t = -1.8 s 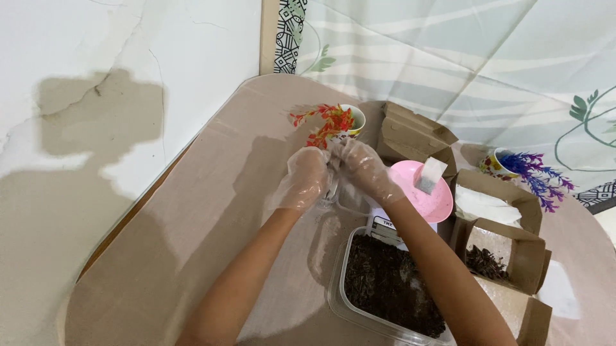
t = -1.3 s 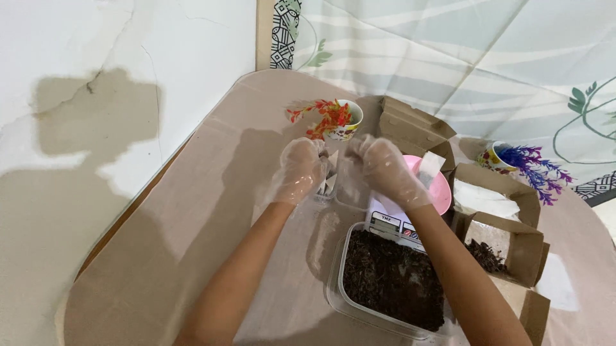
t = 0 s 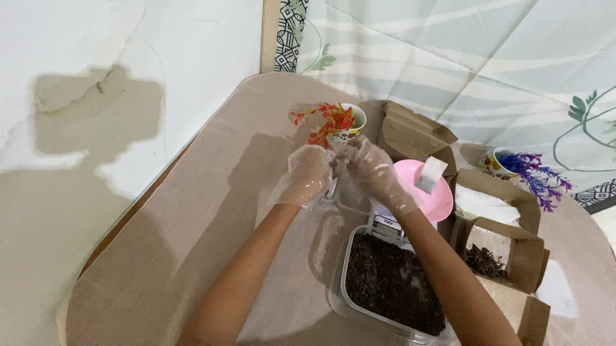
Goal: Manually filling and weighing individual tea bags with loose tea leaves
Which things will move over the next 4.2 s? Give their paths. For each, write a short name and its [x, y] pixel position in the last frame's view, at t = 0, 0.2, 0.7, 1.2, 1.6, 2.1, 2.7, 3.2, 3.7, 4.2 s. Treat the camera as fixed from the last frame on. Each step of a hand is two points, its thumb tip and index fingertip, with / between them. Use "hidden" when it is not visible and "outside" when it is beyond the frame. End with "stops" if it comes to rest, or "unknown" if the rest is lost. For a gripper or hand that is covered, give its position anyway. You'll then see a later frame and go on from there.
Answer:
white paper tea bag pouch: hidden hidden hidden hidden hidden hidden hidden hidden [488, 171] [533, 185]
filled white tea bag: hidden hidden hidden [359, 154] [352, 161] [359, 168] stops
left hand: [325, 165]/[322, 160] [325, 170]/[323, 165] [315, 168]/[314, 165] [332, 150]/[329, 156] [330, 160]/[329, 154] [321, 148]/[325, 144] [367, 189]/[372, 194] [385, 221]/[380, 231] [401, 246]/[411, 250] [394, 228]/[388, 237]
right hand: [340, 158]/[353, 170] [338, 161]/[336, 158] [331, 163]/[329, 161] [360, 149]/[363, 150] [353, 166]/[358, 165] [383, 165]/[375, 152] [467, 200]/[453, 187] [470, 189]/[470, 186] [500, 186]/[494, 189] [546, 170]/[546, 168]

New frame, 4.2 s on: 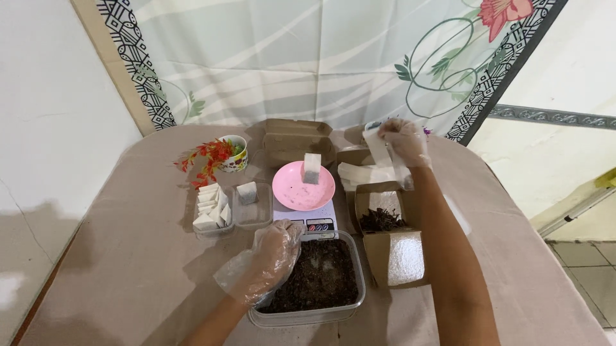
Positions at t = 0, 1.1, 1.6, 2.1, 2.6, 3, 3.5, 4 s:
white paper tea bag pouch: [378, 149] [314, 209] [294, 212] [303, 224] [300, 221] [288, 218] [321, 219] [282, 200]
left hand: [295, 230]/[291, 241] [307, 208]/[302, 215] [275, 186]/[257, 211] [304, 203]/[286, 215] [293, 196]/[281, 213] [278, 187]/[268, 213] [295, 201]/[290, 223] [299, 204]/[298, 197]
right hand: [382, 134]/[379, 133] [306, 215]/[302, 216] [302, 273]/[308, 263] [291, 254]/[293, 245] [297, 266]/[300, 251] [310, 258]/[308, 251] [321, 216]/[323, 207] [300, 230]/[304, 223]

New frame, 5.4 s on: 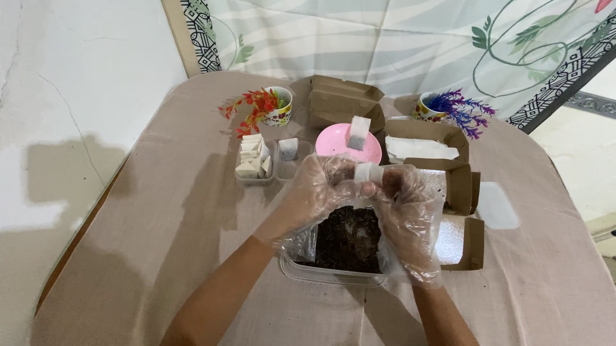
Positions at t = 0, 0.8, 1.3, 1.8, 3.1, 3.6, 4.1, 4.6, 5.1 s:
white paper tea bag pouch: [368, 174] [345, 182] [356, 187] [362, 184] [371, 167] stops
left hand: [365, 164]/[347, 187] [347, 167]/[337, 168] [360, 181]/[353, 181] [362, 180]/[356, 176] [369, 179]/[361, 176] stops
right hand: [362, 179]/[382, 187] [352, 210]/[356, 202] [359, 194]/[365, 184] [361, 194]/[363, 189] [375, 186]/[373, 176] [364, 194]/[375, 175] [370, 188]/[374, 175] [371, 187]/[374, 174] [364, 188]/[371, 177]

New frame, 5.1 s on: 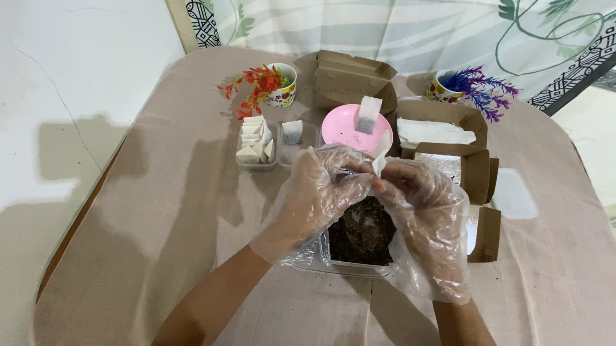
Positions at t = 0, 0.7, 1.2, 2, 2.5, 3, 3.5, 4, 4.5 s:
white paper tea bag pouch: [380, 157] [377, 156] [379, 159] [379, 178] [381, 176] [387, 170] [390, 169] [395, 169] [400, 166]
left hand: [381, 170]/[372, 164] [384, 174]/[373, 169] [379, 173]/[368, 185] [359, 167]/[374, 170] [388, 179]/[380, 174] [375, 180]/[371, 177] [370, 182]/[365, 182] [373, 174]/[375, 174] [387, 169]/[399, 166]
right hand: [374, 180]/[382, 168] [377, 179]/[376, 177] [391, 168]/[393, 169] [405, 176]/[392, 175] [383, 172]/[391, 173] [383, 185]/[395, 176] [387, 187]/[386, 181] [384, 187]/[405, 157] [377, 198]/[412, 149]

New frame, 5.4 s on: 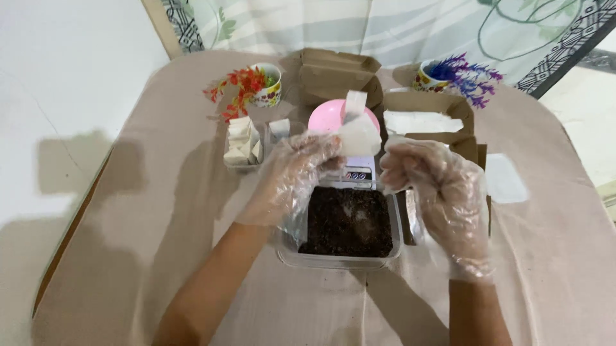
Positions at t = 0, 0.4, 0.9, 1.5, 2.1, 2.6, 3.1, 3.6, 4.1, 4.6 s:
white paper tea bag pouch: [356, 138] [343, 129] stops
left hand: [336, 146]/[343, 145] [324, 146]/[330, 135] [320, 142]/[330, 135] [319, 142]/[329, 138] [320, 140]/[330, 136] [318, 139]/[328, 134] [313, 141]/[324, 134] [313, 135]/[324, 134] [312, 143]/[331, 140] [309, 144]/[325, 137]
right hand: [406, 159]/[390, 148] [363, 198]/[336, 193] [358, 207]/[349, 200] [325, 214]/[318, 206] [345, 220]/[344, 208] [352, 211]/[352, 204] [355, 226]/[360, 213] [351, 232]/[361, 212] [353, 230]/[349, 209] [362, 222]/[345, 199]

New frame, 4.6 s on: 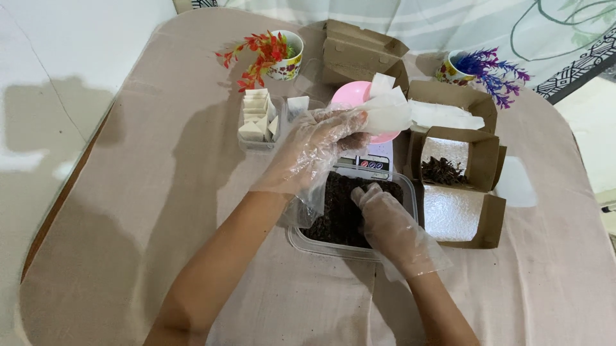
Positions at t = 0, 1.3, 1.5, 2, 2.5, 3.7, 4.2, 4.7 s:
white paper tea bag pouch: [385, 113] [382, 121] [371, 140] [367, 173] [368, 177] [360, 170] [357, 160] [355, 159]
pinch of dark tea leaves: hidden [369, 202] [384, 199] [393, 180] [393, 184] hidden hidden hidden
left hand: [343, 127]/[362, 122] [358, 134]/[369, 127] [342, 173]/[359, 154] [349, 166]/[357, 169] [348, 172]/[359, 175] [336, 161]/[350, 167] [329, 167]/[341, 155] [334, 184]/[348, 164]
right hand: [375, 212]/[359, 186] [364, 209]/[358, 202] [373, 215]/[369, 205] [395, 187]/[393, 173] [404, 183]/[389, 178] [372, 199]/[365, 197] [365, 212]/[361, 201] [350, 201]/[354, 204]

